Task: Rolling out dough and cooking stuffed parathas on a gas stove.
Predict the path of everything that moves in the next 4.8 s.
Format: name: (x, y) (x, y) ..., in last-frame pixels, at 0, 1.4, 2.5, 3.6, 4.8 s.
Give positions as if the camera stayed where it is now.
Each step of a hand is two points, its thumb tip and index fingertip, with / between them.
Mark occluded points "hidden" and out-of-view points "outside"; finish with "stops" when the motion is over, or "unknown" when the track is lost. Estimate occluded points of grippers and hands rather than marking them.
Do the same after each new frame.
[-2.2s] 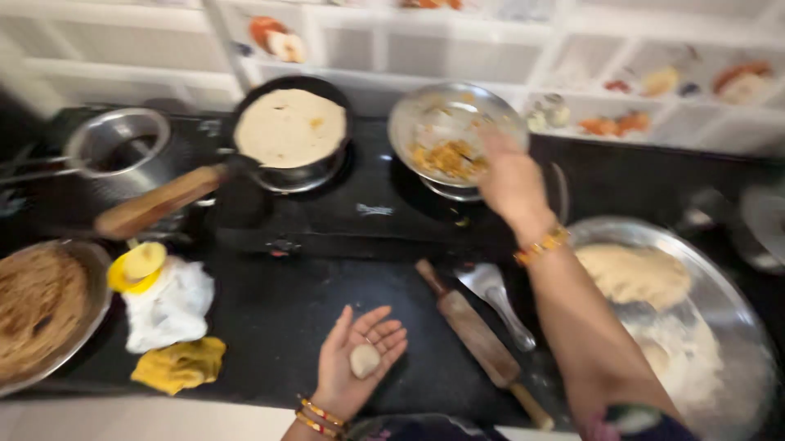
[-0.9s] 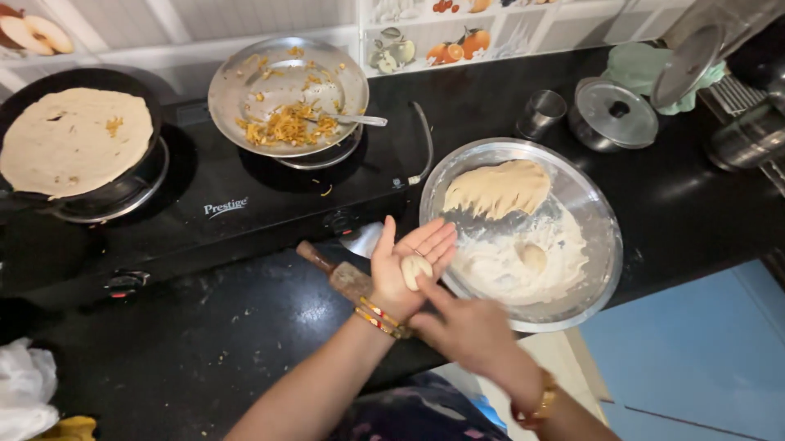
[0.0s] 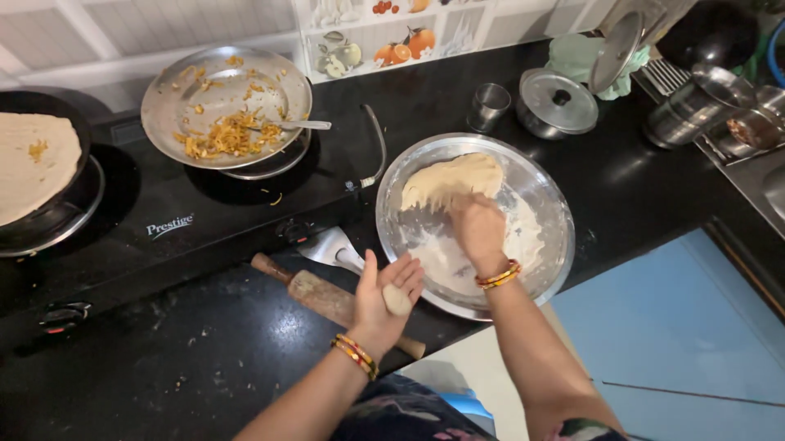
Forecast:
small dough piece: (396, 300) hidden hidden (473, 265) hidden
wooden rolling pin: (331, 303) (331, 303) (331, 303) (331, 303) (346, 311)
left hand: (365, 253)/(410, 255) (361, 242)/(402, 231) (465, 313)/(463, 279) (451, 304)/(459, 300) (283, 303)/(283, 298)
right hand: (447, 207)/(447, 197) (384, 284)/(392, 234) (504, 204)/(498, 204) (473, 274)/(474, 257) (491, 258)/(496, 249)

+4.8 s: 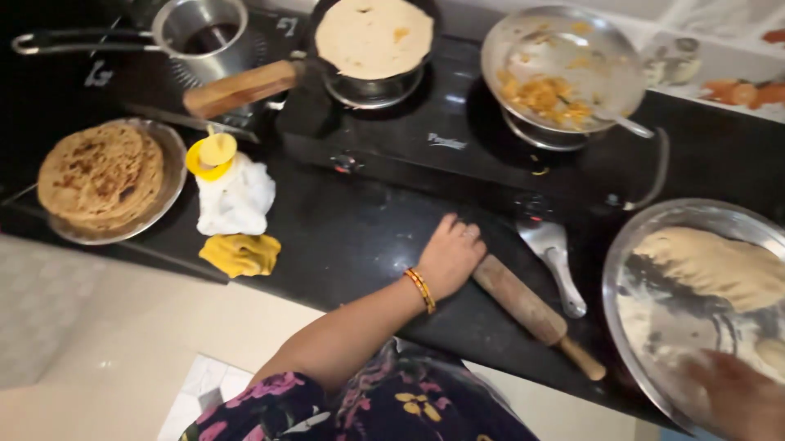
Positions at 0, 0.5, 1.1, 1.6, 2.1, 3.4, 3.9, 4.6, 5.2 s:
small dough piece: hidden (393, 260) (379, 254) (389, 258) (389, 258) (389, 258) (389, 258) (396, 264) (753, 345)
wooden rolling pin: (520, 301) (407, 330) (359, 282) (368, 206) (382, 204) (401, 228) (391, 279) (389, 316) (411, 310)
left hand: (475, 255)/(477, 251) (358, 320)/(360, 316) (310, 278)/(314, 274) (331, 180)/(331, 180) (334, 182)/(327, 168) (351, 235)/(354, 217) (346, 270)/(352, 244) (340, 302)/(342, 299) (353, 295)/(361, 285)
right hand: (687, 364)/(697, 358) (406, 267)/(394, 260) (368, 260)/(369, 255) (406, 243)/(423, 207) (423, 247)/(441, 216) (470, 263)/(471, 247) (462, 293)/(464, 274) (401, 248)/(406, 226) (753, 329)/(760, 321)

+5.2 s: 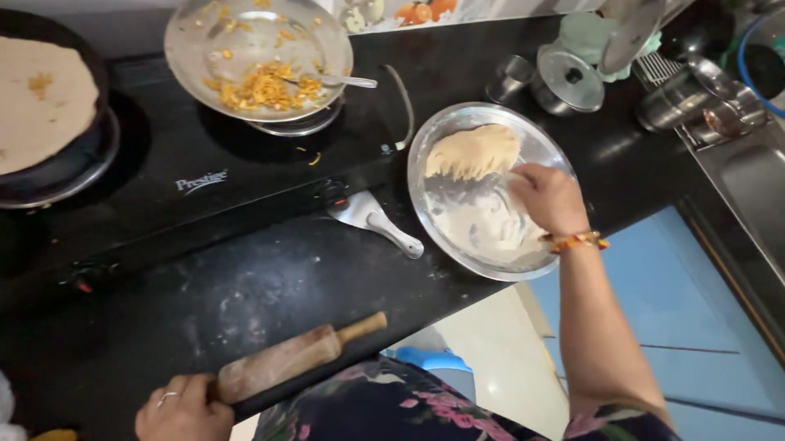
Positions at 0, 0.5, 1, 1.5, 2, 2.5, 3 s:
small dough piece: (510, 198) (495, 239) (522, 228) (348, 243) (237, 340) stops
wooden rolling pin: (280, 364) (268, 374) (281, 377) (293, 368) (252, 313) (275, 356) (244, 323)
left hand: (210, 400)/(212, 383) (209, 390)/(194, 397) (218, 404)/(211, 408) (219, 404)/(219, 402) (187, 362)/(183, 346) (197, 389)/(183, 360) (166, 365)/(150, 338)
right hand: (504, 188)/(505, 180) (517, 234)/(513, 225) (527, 220)/(525, 212) (370, 231)/(359, 221) (310, 303)/(297, 267) (334, 315)/(324, 299) (307, 287)/(300, 275)

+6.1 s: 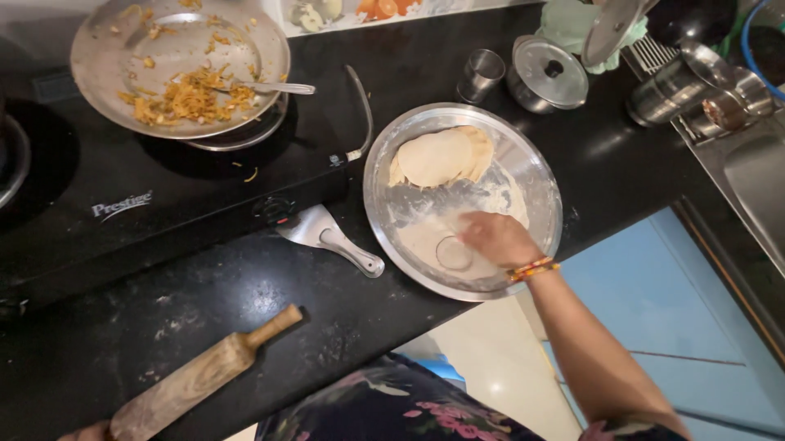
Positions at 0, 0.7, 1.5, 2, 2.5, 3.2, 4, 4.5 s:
small dough piece: (454, 254) (380, 251) (186, 343) stops
wooden rolling pin: hidden (217, 410) (144, 417) hidden hidden (155, 376) (167, 335) (182, 329)
right hand: (453, 249)/(456, 246) (386, 254)/(386, 231) outside outside outside (202, 392)/(192, 330) (245, 303)/(235, 288) (261, 298)/(256, 287)

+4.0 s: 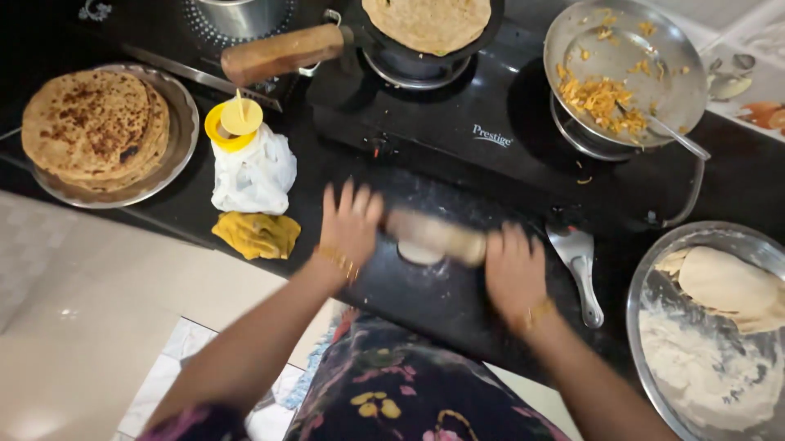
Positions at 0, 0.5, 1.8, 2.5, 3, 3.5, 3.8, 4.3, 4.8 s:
small dough piece: (421, 250) (421, 250) (428, 289) outside (703, 383) (746, 383) (719, 383) (438, 259) (425, 261)
wooden rolling pin: (437, 235) (446, 239) (439, 298) (416, 294) (406, 295) (412, 297) (421, 312) (449, 311) (456, 222)
left hand: (374, 231)/(380, 203) (382, 223)/(383, 201) (386, 267)/(386, 260) (362, 285)/(367, 273) (352, 292)/(356, 279) (358, 293)/(362, 277) (365, 298)/(370, 292) (390, 288)/(386, 286) (388, 238)/(399, 200)
right hand: (497, 259)/(498, 243) (508, 265)/(510, 254) (432, 265)/(425, 281) outside (734, 389)/(737, 382) (749, 372)/(764, 368) (725, 367)/(727, 362) (480, 279)/(471, 268) (512, 265)/(515, 250)

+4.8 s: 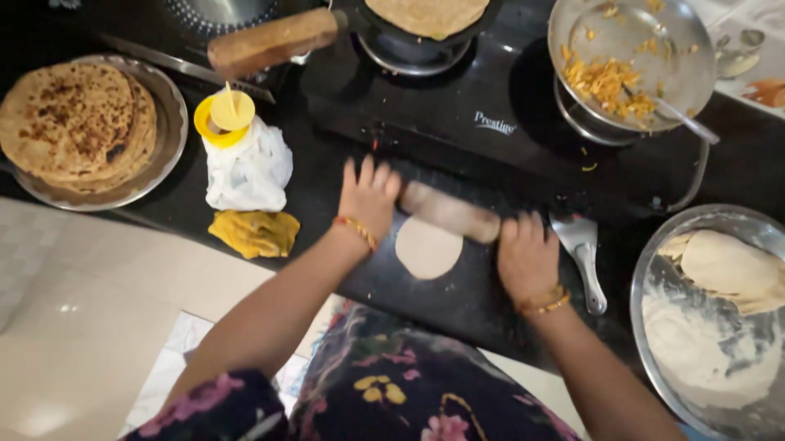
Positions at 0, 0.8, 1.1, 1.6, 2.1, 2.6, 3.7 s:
small dough piece: (429, 246) (429, 246) (429, 246) (422, 230) (432, 257) stops
wooden rolling pin: (450, 213) (432, 221) (429, 314) (424, 331) (436, 331) (444, 256) (448, 223)
left hand: (381, 230)/(392, 192) (365, 226)/(367, 201) (369, 315)/(369, 304) (356, 324)/(358, 322) (371, 320)/(371, 315) (391, 232)/(404, 207) (384, 212)/(389, 191)
right hand: (507, 256)/(510, 241) (495, 245)/(495, 234) (468, 276)/(459, 256) (415, 216)/(414, 213) (467, 292)/(451, 284) (503, 299)/(505, 278) (508, 253)/(509, 239)

